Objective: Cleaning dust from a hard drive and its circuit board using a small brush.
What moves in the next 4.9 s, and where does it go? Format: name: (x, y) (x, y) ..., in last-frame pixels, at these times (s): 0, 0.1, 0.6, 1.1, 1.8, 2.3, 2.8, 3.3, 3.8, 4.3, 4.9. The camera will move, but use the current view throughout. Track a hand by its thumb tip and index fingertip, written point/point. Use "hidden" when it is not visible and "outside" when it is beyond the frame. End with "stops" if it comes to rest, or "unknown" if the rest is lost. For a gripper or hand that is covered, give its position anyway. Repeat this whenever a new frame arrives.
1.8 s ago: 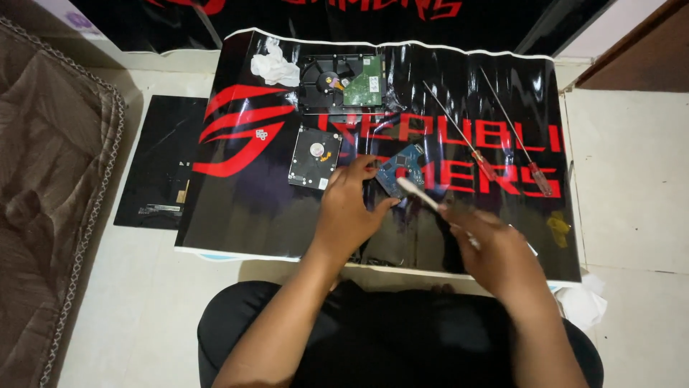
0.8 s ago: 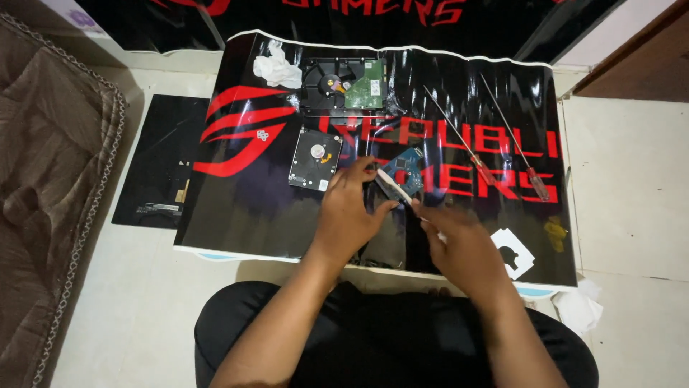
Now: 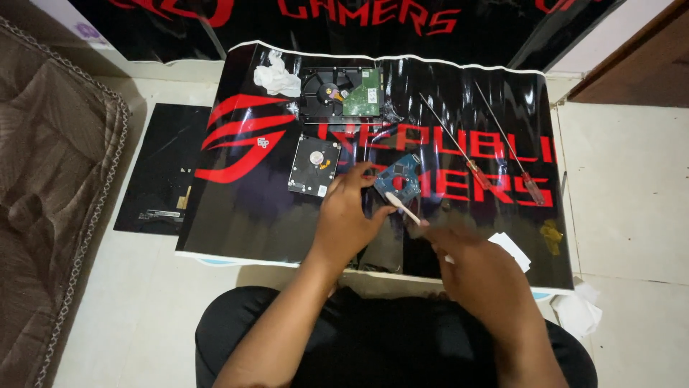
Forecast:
white and pink toothbrush: (422, 224) (414, 215) (416, 215) (417, 218) (409, 205) (410, 213) (411, 206) (426, 217) (426, 224) (435, 221) (444, 197)
right hand: (438, 251)/(420, 236) (432, 244)/(414, 224) (433, 247)/(418, 223) (438, 247)/(421, 228) (425, 230)/(410, 213) (433, 245)/(415, 220) (436, 239)/(414, 213) (444, 239)/(427, 225) (448, 248)/(432, 237) (459, 249)/(445, 235) (458, 223)/(447, 208)

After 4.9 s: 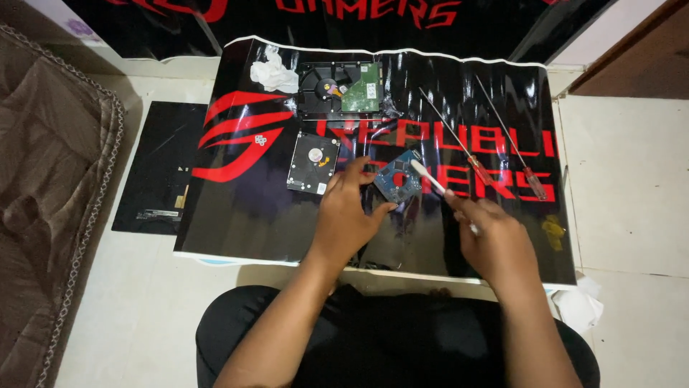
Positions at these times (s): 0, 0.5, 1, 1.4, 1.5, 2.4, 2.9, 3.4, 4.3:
white and pink toothbrush: (445, 194) (436, 189) (433, 190) (431, 190) (428, 194) (421, 200) stops
left hand: (392, 209)/(371, 162) (393, 208)/(370, 161) (392, 210)/(371, 162) (393, 210)/(370, 161) (392, 209)/(370, 162) (412, 233)/(411, 207) unknown
right hand: (458, 220)/(447, 205) (445, 214)/(438, 202) (445, 215)/(435, 201) (444, 217)/(433, 204) (443, 227)/(427, 205) (430, 232)/(422, 207) (432, 221)/(420, 205) (432, 220)/(419, 206) (437, 222)/(426, 198)

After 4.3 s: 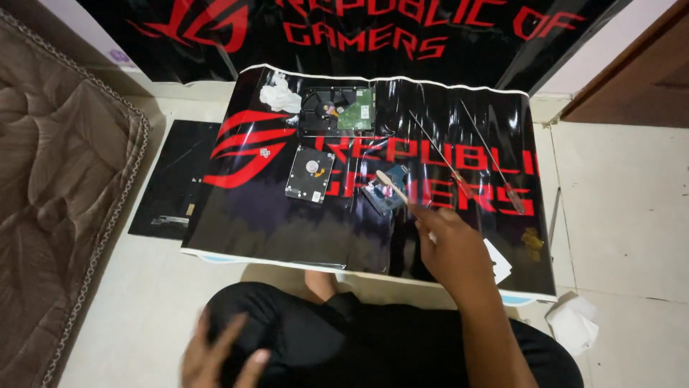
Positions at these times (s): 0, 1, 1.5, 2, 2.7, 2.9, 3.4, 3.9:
white and pink toothbrush: (408, 203) (369, 179) (366, 183) (371, 186) (392, 175) (392, 176) (378, 167) (378, 167)
blue circuit board: (385, 190) (381, 176) (372, 172) (366, 169) (354, 155) stops
small black hard drive: (309, 175) (309, 175) (309, 175) (309, 175) (314, 168) (319, 167) (392, 219) (388, 223)
left hand: (269, 359)/(231, 325) (382, 214)/(365, 182) (380, 210)/(364, 180) (379, 209)/(361, 179) (328, 189)/(294, 159) (336, 192)/(302, 155) (389, 199)/(388, 195) (380, 194)/(379, 214)
right hand: (423, 229)/(414, 206) (411, 231)/(399, 215) (417, 238)/(401, 217) (423, 238)/(407, 216) (431, 214)/(420, 192) (434, 205)/(424, 190) (409, 195)/(398, 201) (399, 197)/(394, 216)

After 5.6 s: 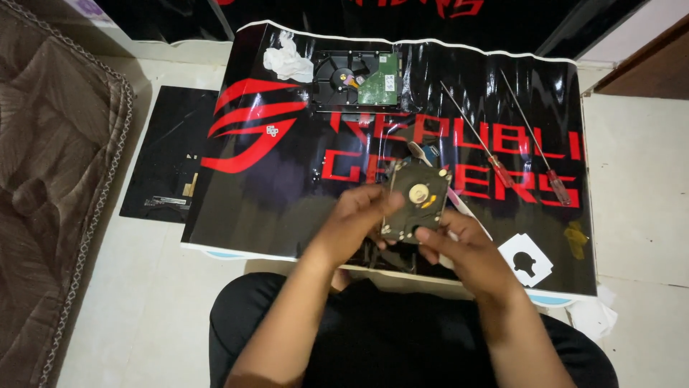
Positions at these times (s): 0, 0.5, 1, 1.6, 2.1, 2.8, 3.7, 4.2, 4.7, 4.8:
white and pink toothbrush: (454, 200) (454, 200) (454, 200) (454, 200) (454, 200) (454, 200) (432, 185) (396, 204) (397, 208) (388, 224)
small black hard drive: (415, 203) (431, 193) (402, 209) (388, 204) (373, 220) (353, 198) (334, 188) (343, 191) (339, 189) (337, 188)
small crumpled white tissue: (447, 254) (463, 251) (462, 235) (437, 239) (423, 253) (479, 189) (484, 192) stops
left hand: (396, 197)/(393, 209) (408, 235)/(409, 208) (368, 184)/(374, 181) (382, 199)/(398, 177) (350, 198)/(377, 182) (294, 175)/(357, 157) (279, 168)/(339, 151) (284, 173)/(340, 156) stops
right hand: (412, 230)/(417, 243) (429, 218)/(433, 230) (446, 192)/(439, 185) (427, 202)/(426, 210) (409, 214)/(410, 224) (462, 191)/(475, 172) (442, 198)/(447, 192) (427, 232)/(402, 204) (425, 235)/(404, 205) (422, 245)/(399, 213)

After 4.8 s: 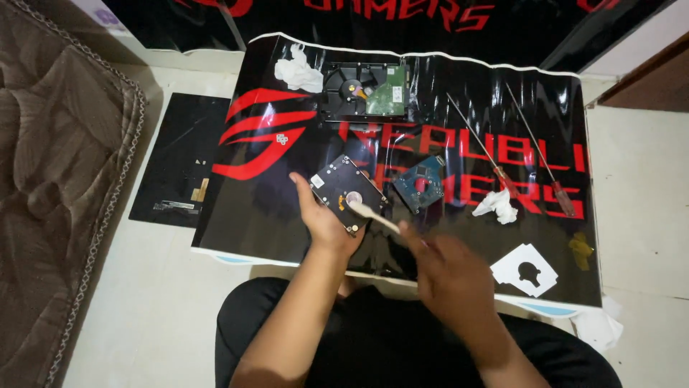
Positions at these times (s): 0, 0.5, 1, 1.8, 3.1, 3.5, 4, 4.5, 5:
white and pink toothbrush: (401, 231) (412, 229) (423, 218) (479, 167) (472, 159) stops
small black hard drive: (347, 194) (346, 192) (346, 192) (352, 191) (364, 197) (384, 205) stops
white insulator sheet with cutout: (524, 271) (524, 271) (524, 271) (524, 271) (526, 275) (510, 260) (395, 220) (384, 222) (383, 219)
left hand: (291, 177)/(349, 166) (289, 174)/(351, 164) (288, 171)/(351, 159) (295, 166)/(362, 154) (321, 167)/(380, 164) (346, 169)/(386, 171) (329, 169)/(388, 170) stops
right hand: (430, 253)/(409, 220) (440, 253)/(420, 218) (442, 246)/(422, 215) (491, 195)/(482, 167) (532, 273)/(548, 257) (524, 253)/(524, 243) (421, 211)/(416, 205) (404, 209)/(412, 198) (397, 206)/(406, 191)

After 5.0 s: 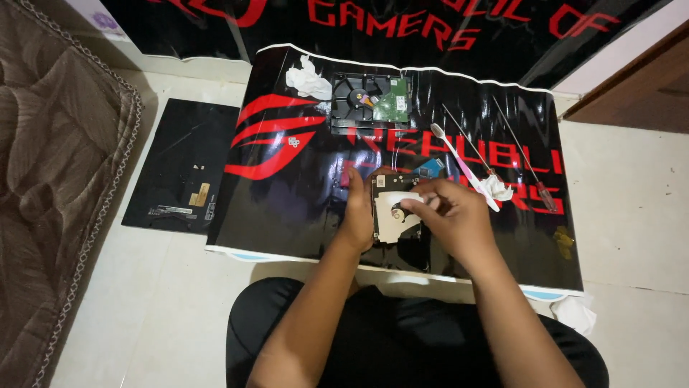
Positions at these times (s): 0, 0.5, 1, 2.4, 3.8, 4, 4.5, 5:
white and pink toothbrush: (465, 168) (465, 168) (465, 168) (465, 168) (463, 164) (468, 157) (484, 151) (434, 167)
blue circuit board: (430, 169) (430, 169) (430, 169) (430, 169) (430, 169) (430, 169) (430, 169) (424, 183)
small black hard drive: (395, 207) (388, 188) (380, 181) (366, 166) (390, 186) (389, 187) (390, 185) (324, 173)
white insulator sheet with cutout: (398, 214) (428, 180) (427, 180) (446, 202) (454, 219) (454, 219) (454, 219) hidden
left hand: (343, 166)/(394, 171) (349, 167)/(377, 157) (345, 169)/(347, 145) (363, 170)/(353, 140) (399, 208)/(379, 164) (398, 206)/(379, 166) (399, 208)/(378, 169) (344, 191)/(312, 161)
right hand: (407, 204)/(415, 190) (449, 187)/(446, 191) (441, 191)/(440, 187) (465, 216)/(466, 187) (473, 184)/(479, 179) (482, 179)/(486, 171) (494, 177)/(502, 175) (427, 196)/(439, 183)

